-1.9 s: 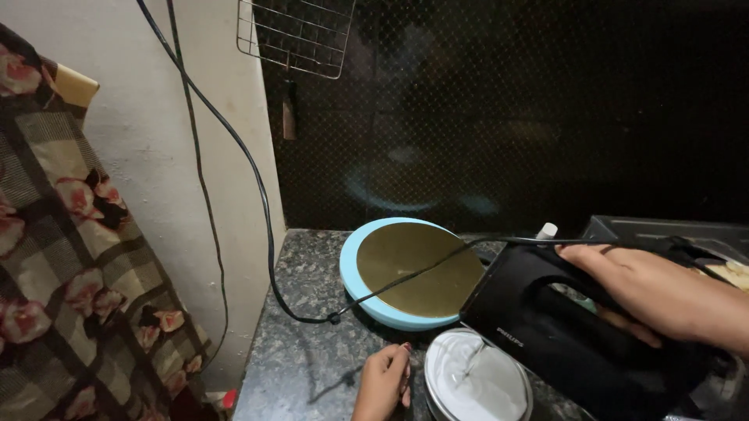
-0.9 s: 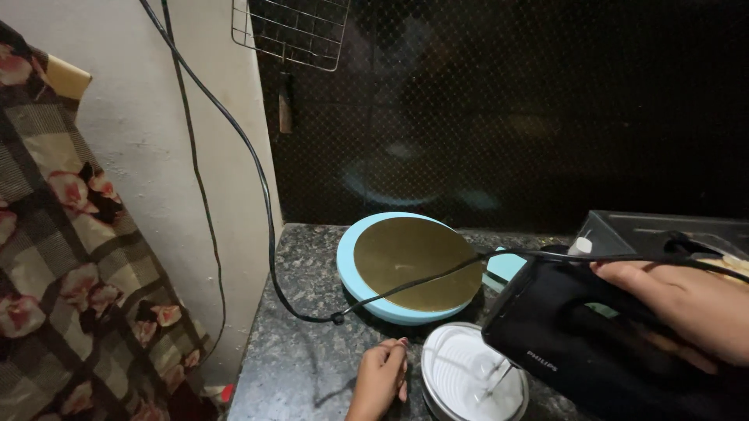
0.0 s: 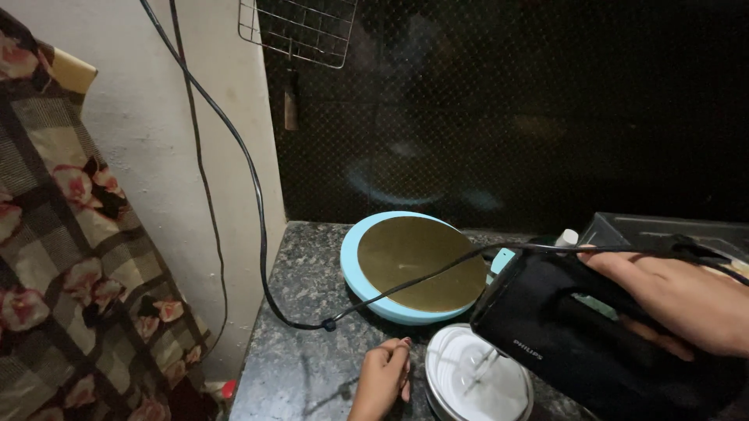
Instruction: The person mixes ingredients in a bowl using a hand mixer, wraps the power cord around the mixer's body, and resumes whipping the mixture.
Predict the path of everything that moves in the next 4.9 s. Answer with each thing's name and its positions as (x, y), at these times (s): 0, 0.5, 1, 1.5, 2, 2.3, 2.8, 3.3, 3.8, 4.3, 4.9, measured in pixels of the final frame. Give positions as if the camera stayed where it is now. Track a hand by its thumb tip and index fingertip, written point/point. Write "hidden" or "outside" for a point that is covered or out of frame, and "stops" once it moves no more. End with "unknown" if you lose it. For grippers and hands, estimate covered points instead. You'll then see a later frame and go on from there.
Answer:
black Philips hand mixer: (602, 336) (592, 338) (614, 348) (627, 350) (604, 340) (595, 337) (612, 343) (622, 347) (596, 336) (599, 342) (620, 348)
right hand: (605, 275)/(585, 261) (585, 270)/(618, 335) (606, 272)/(619, 332) (602, 290)/(624, 319) (568, 291)/(618, 319) (561, 291)/(598, 310) (578, 295)/(620, 323) (588, 298)/(615, 321) (558, 289)/(592, 287) (558, 299)/(596, 311) (578, 295)/(623, 326)

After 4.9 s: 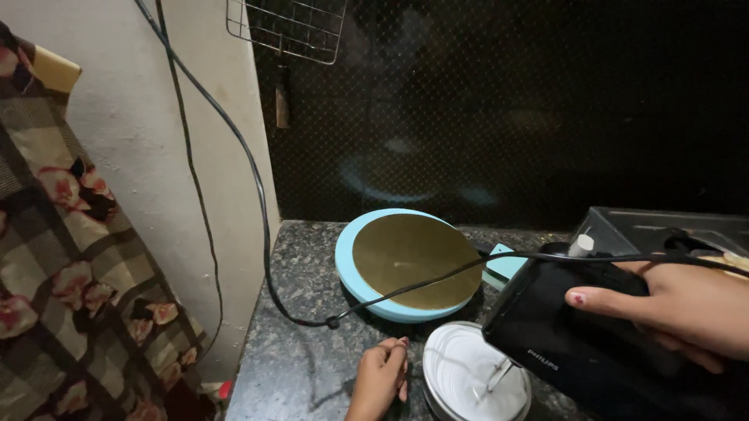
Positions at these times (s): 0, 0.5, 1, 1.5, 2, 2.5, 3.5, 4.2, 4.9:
black Philips hand mixer: (616, 343) (605, 332) (597, 326) (595, 341) (623, 348) (616, 334) (601, 346) (615, 347) (593, 336)
right hand: (574, 291)/(618, 320) (563, 281)/(620, 300) (551, 276)/(592, 277) (547, 296)/(643, 349) (580, 301)/(611, 301) (581, 284)/(641, 315) (560, 301)/(649, 338) (572, 305)/(602, 296) (553, 288)/(611, 317)

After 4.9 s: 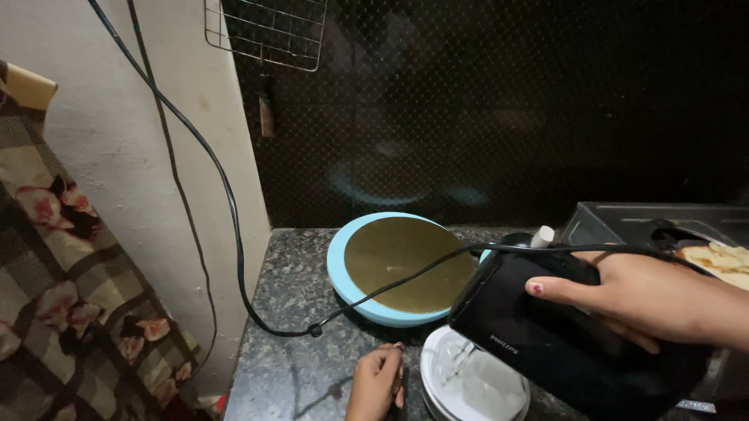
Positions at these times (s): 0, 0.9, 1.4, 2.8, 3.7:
black Philips hand mixer: (579, 331) (614, 342) (597, 337) (613, 339) (575, 329)
right hand: (538, 285)/(596, 311) (572, 297)/(618, 309) (552, 294)/(599, 305) (568, 292)/(618, 312) (532, 285)/(601, 310)

